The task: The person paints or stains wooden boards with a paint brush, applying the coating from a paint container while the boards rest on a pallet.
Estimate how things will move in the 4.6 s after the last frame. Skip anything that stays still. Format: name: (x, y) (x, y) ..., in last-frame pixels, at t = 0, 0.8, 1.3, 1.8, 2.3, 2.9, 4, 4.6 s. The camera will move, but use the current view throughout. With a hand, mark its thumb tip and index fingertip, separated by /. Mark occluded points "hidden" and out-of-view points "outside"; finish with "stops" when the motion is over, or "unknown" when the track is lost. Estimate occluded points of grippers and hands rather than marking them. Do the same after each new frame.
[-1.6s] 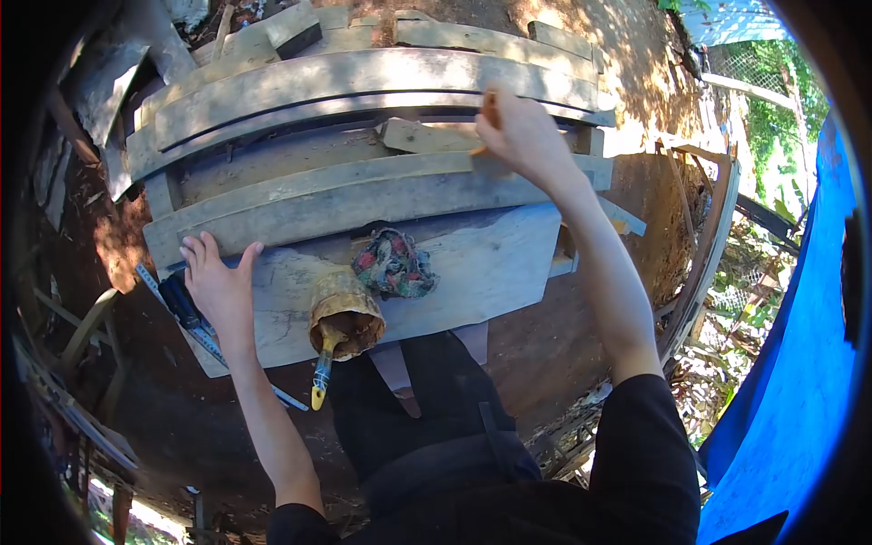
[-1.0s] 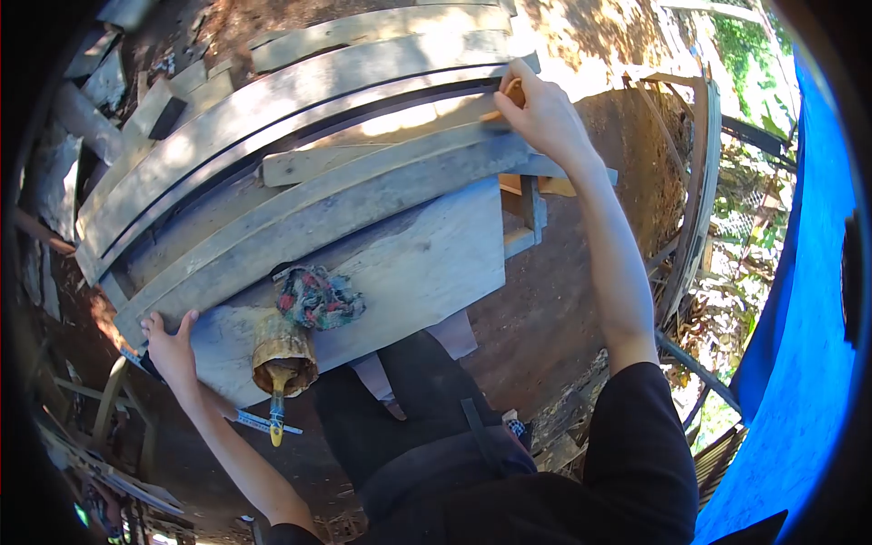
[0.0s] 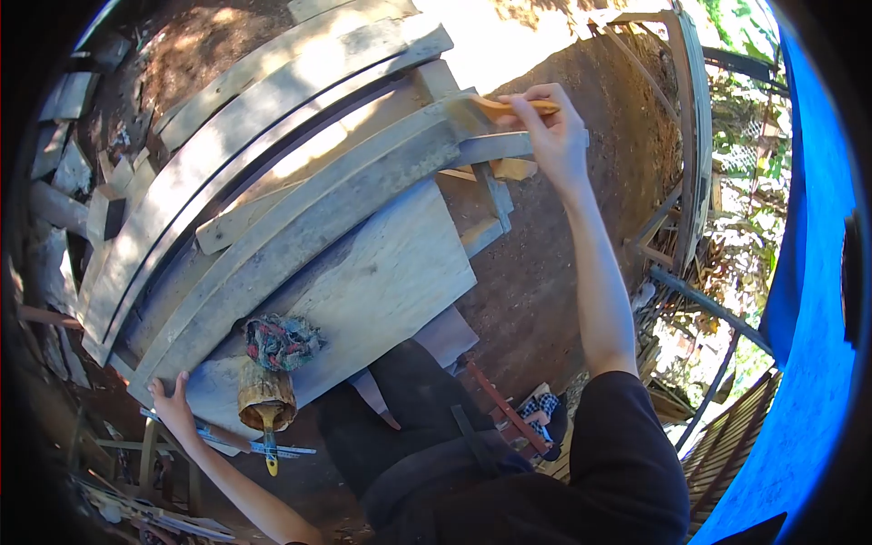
orange-handled paint brush: (496, 109) (495, 56) (278, 119) (65, 232) (142, 202) (280, 73) (226, 409) (221, 411)
yellow-handled paint brush: (270, 439) (270, 439) (270, 439) (270, 439) (270, 439) (270, 439) (256, 442) (262, 420)
left hand: (182, 374)/(154, 380) (183, 361)/(141, 362) (171, 383)/(167, 382) (125, 387)/(115, 382) (107, 387)/(107, 382) (151, 445)/(147, 439) (237, 418)/(218, 416) (251, 418)/(237, 406)
right hand: (517, 99)/(522, 107) (485, 53)/(494, 48) (294, 87)/(307, 86) (54, 211)/(59, 199) (133, 206)/(137, 196) (262, 69)/(271, 58) (259, 453)/(252, 455) (260, 424)/(258, 423)

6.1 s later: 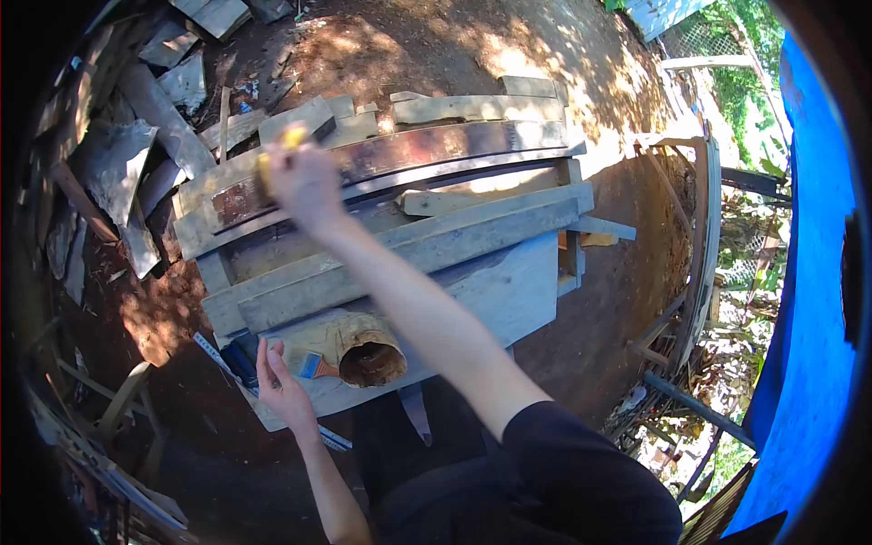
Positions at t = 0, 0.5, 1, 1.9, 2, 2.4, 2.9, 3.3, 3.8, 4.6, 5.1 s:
yellow-handled paint brush: (279, 154) (526, 133) (559, 134) (367, 135) (485, 123) (295, 153) (431, 138) (344, 254) (453, 259) (352, 281) (554, 219)
round stained paint container: (365, 350) (365, 350) (365, 350) (365, 350) (365, 350) (365, 350) (365, 350) (365, 350) (368, 351) (327, 386) (275, 373)
left hand: (272, 352)/(265, 338) (298, 351)/(283, 341) (381, 314)/(360, 301) (283, 380)/(255, 372) (275, 381)/(250, 373) (279, 376)/(261, 361) (277, 377)/(260, 364) (342, 376)/(328, 358) (352, 373)/(335, 356) (323, 420)/(297, 385) (270, 415)/(255, 374)
right hand: (273, 150)/(282, 151) (508, 120)/(509, 122) (567, 122)/(564, 124) (390, 110)/(396, 111) (505, 104)/(507, 105) (311, 150)/(310, 131) (455, 117)/(457, 118) (353, 239)/(360, 240) (463, 250)/(469, 254) (355, 271)/(362, 265) (547, 212)/(551, 212)

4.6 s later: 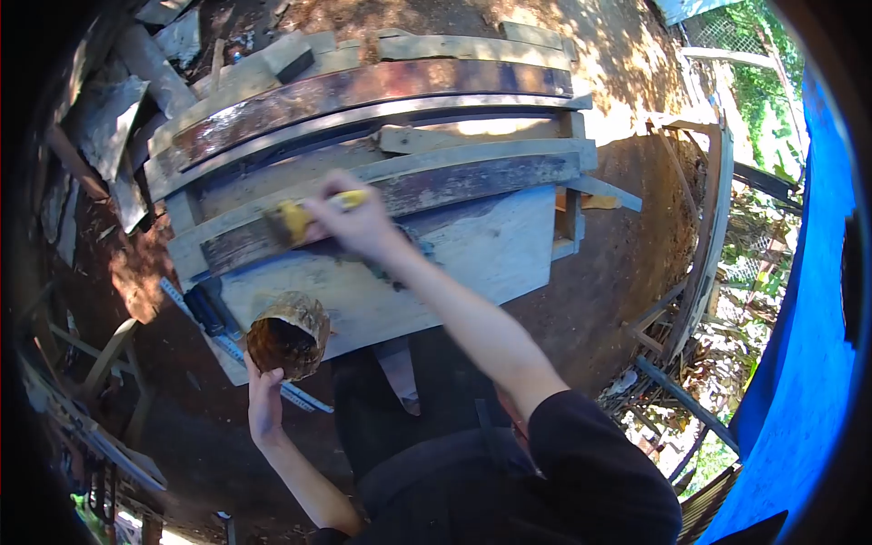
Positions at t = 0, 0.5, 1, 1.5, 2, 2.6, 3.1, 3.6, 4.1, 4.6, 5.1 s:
yellow-handled paint brush: (308, 214) (551, 163) (231, 260) (552, 181) (212, 323) (239, 271) (503, 202) (289, 263) (609, 177) (426, 199) (573, 135)
round stained paint container: (287, 337) (232, 319) (169, 359) (197, 329) (222, 297) (192, 318) (185, 342) (201, 319) (267, 262) (245, 294) (271, 283)
left hand: (278, 373)/(257, 334) (222, 363)/(214, 320) (171, 406)/(165, 365) (195, 371)/(186, 336) (231, 339)/(203, 332) (204, 351)/(195, 357) (197, 374)/(194, 369) (207, 351)/(207, 343) (272, 307)/(257, 277) (259, 344)/(240, 305) (277, 325)/(259, 323)
right hand: (313, 204)/(323, 199) (541, 157)/(546, 158) (231, 253)/(240, 252) (544, 169)/(547, 176) (210, 328)/(209, 329) (232, 260)/(241, 265) (509, 195)/(510, 201) (299, 271)/(298, 259) (601, 169)/(603, 172) (425, 205)/(431, 207) (582, 125)/(579, 133)

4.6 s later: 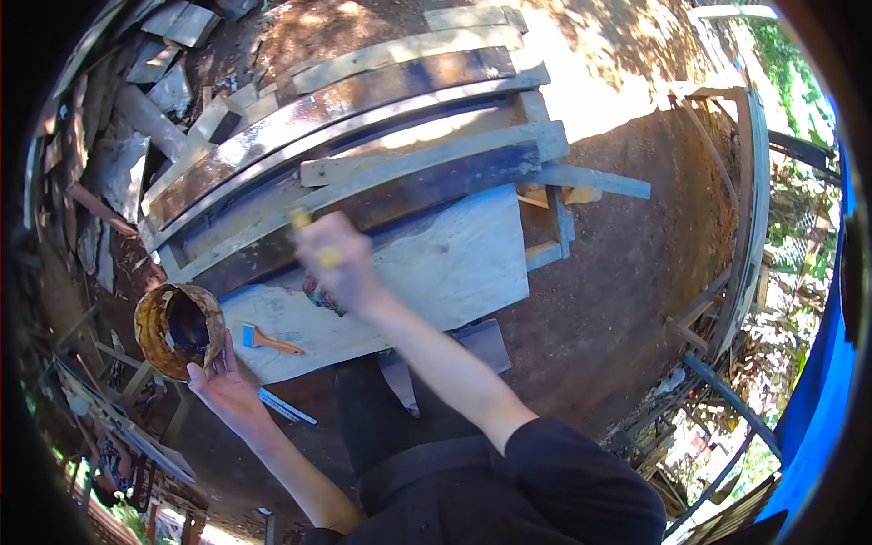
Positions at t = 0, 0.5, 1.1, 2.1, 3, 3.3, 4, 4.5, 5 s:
yellow-handled paint brush: (312, 237) (481, 122) (170, 259) (162, 272) (131, 234) (128, 261) (132, 246) (146, 247) (216, 223)
round stained paint container: (181, 331) (221, 316) (160, 346) (167, 277) (125, 317) (131, 323) (135, 323) (140, 319) (144, 313)
left hand: (187, 367)/(189, 336) (222, 350)/(219, 347) (162, 369)/(163, 356) (175, 306)/(166, 310) (132, 333)/(139, 339) (137, 339)/(145, 343) (140, 340)/(146, 343) (146, 338)/(152, 341) (149, 333)/(154, 337)
right hand: (311, 244)/(319, 243) (485, 108)/(491, 118) (168, 256)/(171, 259) (159, 261)/(162, 265) (129, 225)/(133, 226) (125, 256)/(128, 256) (128, 241)/(130, 242) (144, 241)/(147, 243) (213, 211)/(219, 221)

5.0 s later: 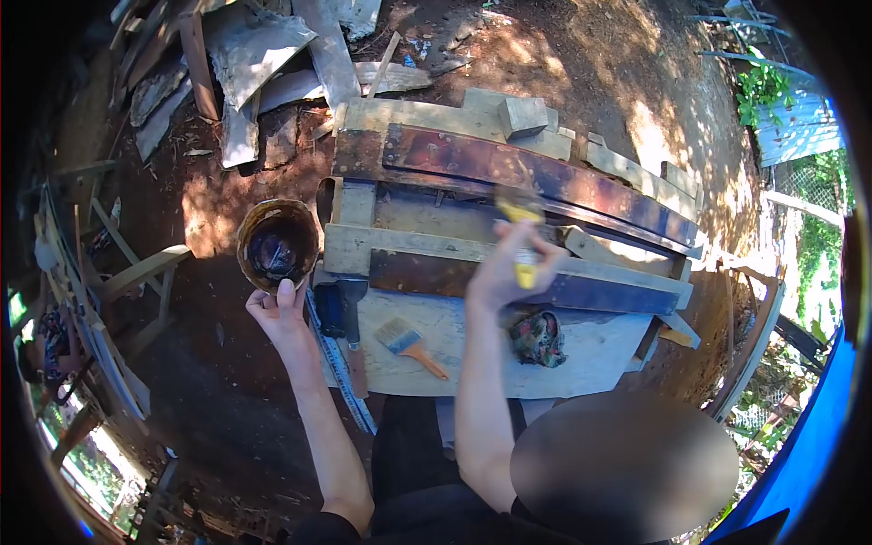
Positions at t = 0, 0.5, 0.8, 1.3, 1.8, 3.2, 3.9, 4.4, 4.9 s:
yellow-handled paint brush: (522, 236) (534, 248) (378, 220) (394, 191) (410, 166) (591, 251) (686, 281) (684, 286) (713, 269)
round stained paint container: (278, 245) (266, 251) (267, 257) (264, 282) (265, 286) (308, 262) (547, 252) (603, 280) (617, 281)
left hand: (283, 280)/(269, 283) (279, 289)/(258, 294) (280, 292)/(263, 303) (283, 307)/(269, 318) (284, 310)/(273, 319) (309, 300)/(299, 289) (559, 296)/(517, 252) (612, 307)/(582, 276) (628, 308)/(598, 276)
right hand: (526, 222)/(529, 238) (526, 227)/(527, 240) (383, 193)/(393, 219) (566, 211)/(565, 229) (405, 147)/(423, 160) (597, 242)/(601, 255) (686, 272)/(686, 282) (684, 278)/(688, 287) (717, 266)/(716, 267)

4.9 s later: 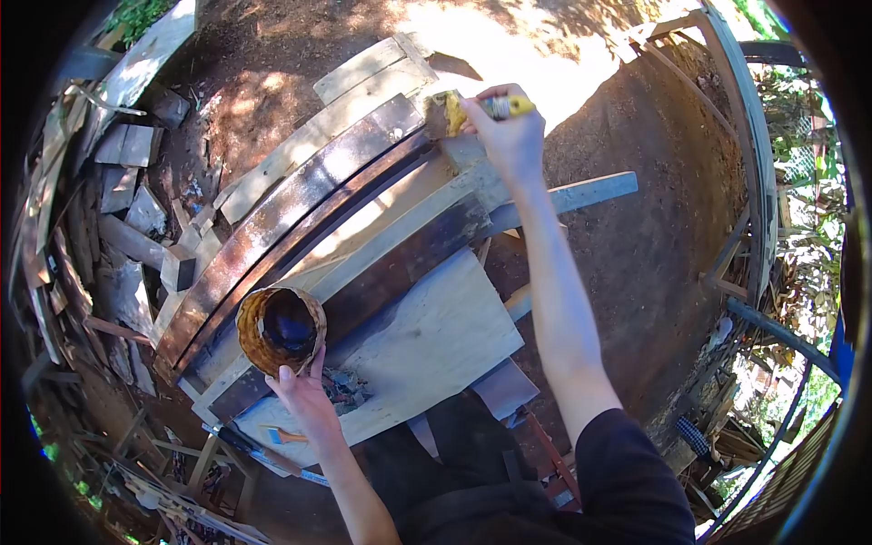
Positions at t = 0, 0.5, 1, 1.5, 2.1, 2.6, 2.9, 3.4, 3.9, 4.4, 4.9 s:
yellow-handled paint brush: (474, 110) (467, 54) (460, 83) (470, 76) (348, 371) (414, 336) (526, 199) (533, 179) (532, 154) (498, 168) (495, 161)
round stained paint container: (282, 330) (272, 334) (280, 339) (290, 349) (316, 337) (324, 334) (316, 340) (314, 346) (318, 356) (344, 381) (322, 396)
left hand: (279, 367)/(268, 340) (272, 373)/(262, 347) (281, 377)/(266, 352) (290, 388)/(276, 362) (332, 377)/(296, 370) (348, 371)/(306, 367) (335, 376)/(302, 373) (329, 383)/(301, 379) (331, 393)/(303, 386) (354, 418)/(319, 403) (334, 432)/(303, 417)
right hand: (470, 100)/(480, 100) (448, 52)/(456, 50) (446, 69)/(457, 70) (470, 64)/(482, 66) (335, 357)/(344, 367) (420, 322)/(436, 326) (530, 180)/(543, 184) (536, 164)/(544, 164) (522, 145)/(531, 147) (495, 149)/(507, 156) (491, 134)/(509, 144)

